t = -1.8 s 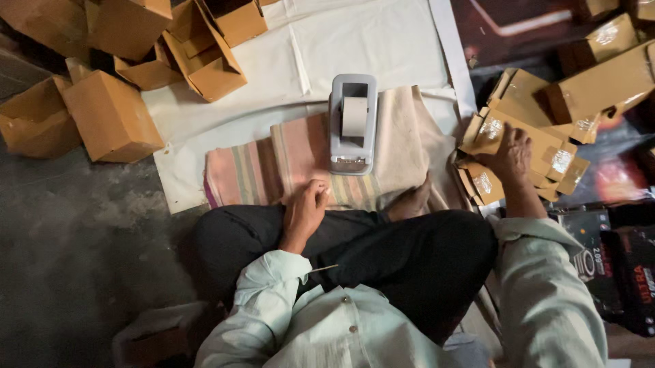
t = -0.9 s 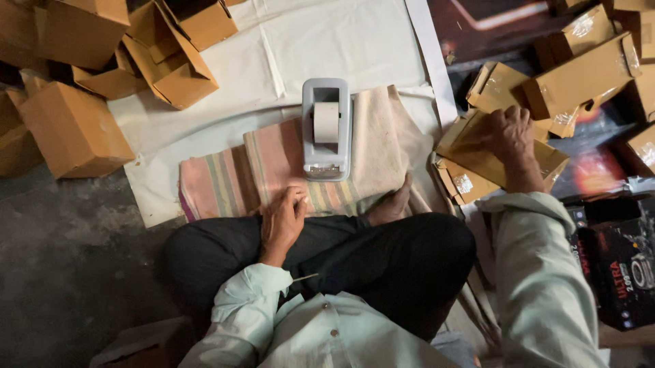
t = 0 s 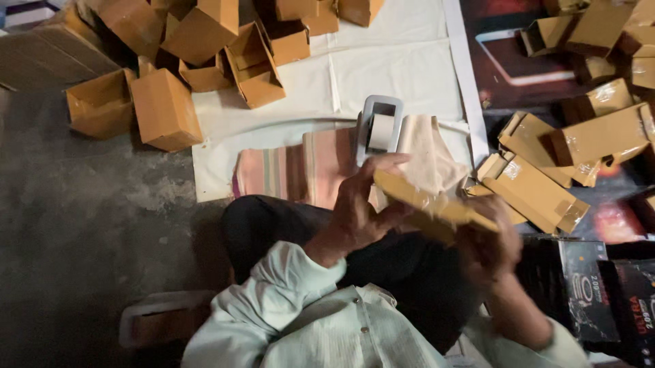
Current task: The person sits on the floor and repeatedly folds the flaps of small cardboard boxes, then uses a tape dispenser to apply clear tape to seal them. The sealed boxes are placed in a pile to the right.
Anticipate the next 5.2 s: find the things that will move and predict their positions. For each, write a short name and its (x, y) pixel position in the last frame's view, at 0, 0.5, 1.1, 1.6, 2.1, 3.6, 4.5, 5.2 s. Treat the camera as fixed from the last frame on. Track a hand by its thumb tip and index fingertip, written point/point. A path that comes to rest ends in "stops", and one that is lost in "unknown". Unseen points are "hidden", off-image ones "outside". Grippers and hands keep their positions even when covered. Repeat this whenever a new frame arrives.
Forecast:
small flat brown cardboard box: (434, 208) (381, 218) (371, 229) (371, 229) (375, 227) (378, 223) (380, 236) (383, 249)
left hand: (416, 207)/(403, 155) (379, 188)/(379, 173) (364, 187)/(362, 190) (374, 186)/(357, 180) (388, 190)/(380, 178) (373, 178)/(378, 172) (372, 178)/(378, 183) (397, 172)/(395, 182)
right hand: (453, 226)/(466, 206) (396, 200)/(418, 170) (395, 194)/(404, 185) (392, 198)/(400, 191) (405, 198)/(403, 188) (393, 184)/(414, 184) (391, 185)/(388, 190) (393, 199)/(402, 210)

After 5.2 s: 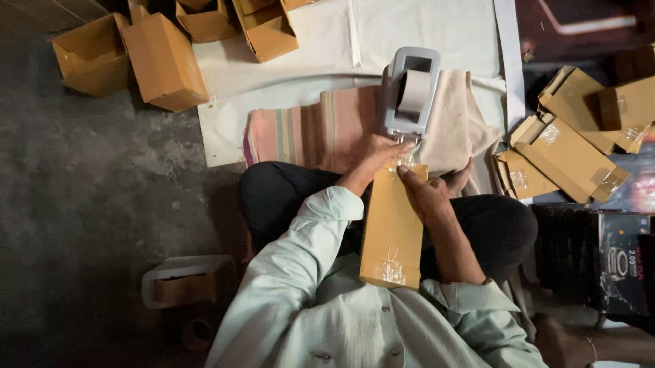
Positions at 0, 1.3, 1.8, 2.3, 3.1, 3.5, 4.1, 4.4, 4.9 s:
small flat brown cardboard box: (395, 225) (411, 213) (417, 186) (402, 193) (400, 181) (404, 178) (396, 186) (401, 187) (394, 189)
left hand: (413, 143)/(410, 153) (424, 190)/(400, 163) (383, 155)/(366, 160) (357, 179)/(352, 177) (347, 175)/(351, 184) (348, 173)/(352, 181) (348, 176)/(349, 175) (354, 175)/(350, 172) (355, 174)/(348, 173)
right hand: (406, 172)/(414, 183) (401, 201)/(417, 165) (447, 201)/(481, 186) (471, 189)/(462, 189) (469, 184)/(463, 183) (470, 181)/(466, 183) (451, 180)/(458, 166) (452, 180)/(467, 178) (443, 179)/(448, 175)

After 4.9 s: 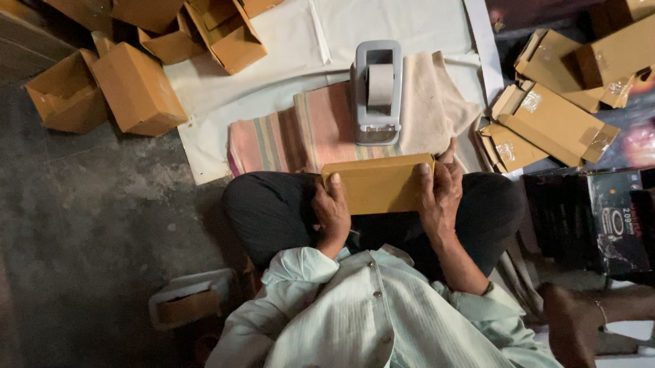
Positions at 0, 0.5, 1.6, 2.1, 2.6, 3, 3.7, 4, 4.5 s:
small flat brown cardboard box: (378, 184) (379, 174) (382, 164) (379, 159) (381, 169) (386, 163) (379, 169) (373, 172) (372, 174)
left hand: (336, 175)/(331, 175) (340, 163)/(335, 167) (381, 164)/(337, 140) (349, 146)/(329, 146) (356, 154)/(334, 147) (378, 148)/(337, 140) (407, 191)/(391, 136) (368, 171)/(348, 136) (375, 156)/(350, 154)
right hand: (423, 168)/(430, 163) (424, 153)/(425, 140) (412, 147)/(425, 131) (419, 150)/(425, 130) (420, 151)/(420, 136) (411, 154)/(429, 139) (423, 153)/(417, 152) (416, 152)/(409, 152) (405, 155)/(406, 140)

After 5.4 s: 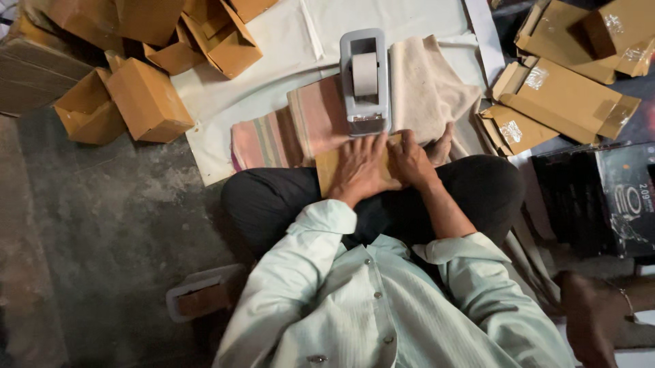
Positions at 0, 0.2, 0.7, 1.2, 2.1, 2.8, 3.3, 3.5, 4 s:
small flat brown cardboard box: (565, 100) (565, 100) (565, 100) (565, 100) (565, 100) (548, 102) (561, 108) (587, 96) (379, 184)
left hand: (402, 189)/(382, 131) (377, 193)/(353, 138) (345, 158)/(321, 136) (318, 145)/(313, 145) (330, 155)/(339, 155) (349, 162)/(340, 168) (352, 163)/(344, 168) (351, 165)/(343, 169) (354, 152)/(348, 125)
right hand: (394, 153)/(392, 145) (393, 151)/(391, 142) (397, 135)/(397, 128) (388, 143)/(397, 133) (583, 36)/(575, 43) (515, 113)/(552, 61) (509, 127)/(524, 83) (523, 97)/(538, 64) (405, 149)/(420, 121)

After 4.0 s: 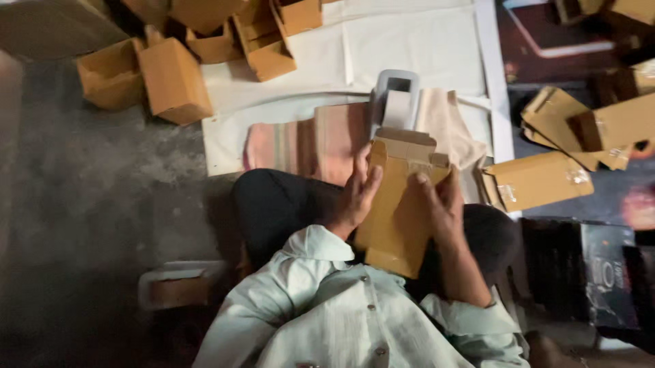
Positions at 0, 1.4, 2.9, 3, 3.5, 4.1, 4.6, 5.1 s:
small flat brown cardboard box: (401, 204) (371, 220) (376, 209) (377, 211) (377, 212) (380, 208) (388, 211) (385, 213)
left hand: (376, 171)/(373, 145) (376, 182)/(362, 170) (385, 142)/(379, 142) (391, 137)/(382, 137) (370, 165)/(370, 168) (379, 166)/(372, 172) (331, 158)/(335, 167) (343, 133)/(384, 155)
right hand: (423, 179)/(440, 156) (393, 187)/(398, 174) (388, 171)/(383, 182) (388, 173)/(383, 184) (391, 173)/(384, 176) (391, 170)/(389, 167) (392, 172)/(387, 169) (390, 177)/(388, 173)

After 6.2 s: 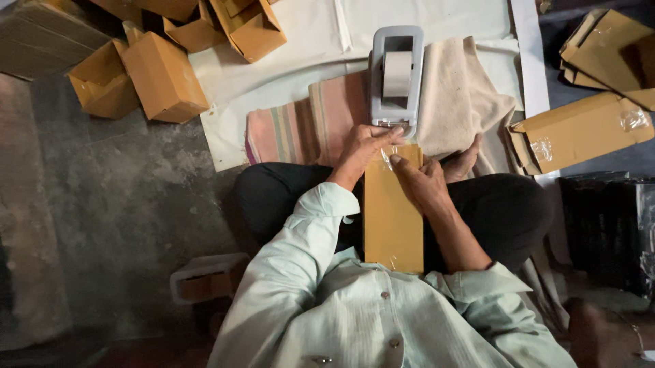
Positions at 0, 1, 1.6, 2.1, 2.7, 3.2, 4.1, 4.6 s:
small flat brown cardboard box: (394, 209) (381, 220) (386, 169) (391, 170) (387, 169) (390, 170) (396, 174) (398, 171)
left hand: (398, 129)/(401, 139) (404, 177)/(382, 170) (329, 159)/(317, 147) (326, 165)/(344, 175) (323, 164)/(331, 163) (327, 165)/(334, 163) (333, 166)/(342, 168) (333, 166)/(344, 166)
right hand: (398, 158)/(395, 159) (377, 199)/(378, 182) (441, 165)/(446, 161) (449, 158)/(455, 155) (449, 152)/(444, 155) (435, 154)/(459, 141) (444, 144)/(443, 146) (446, 146)/(451, 138)

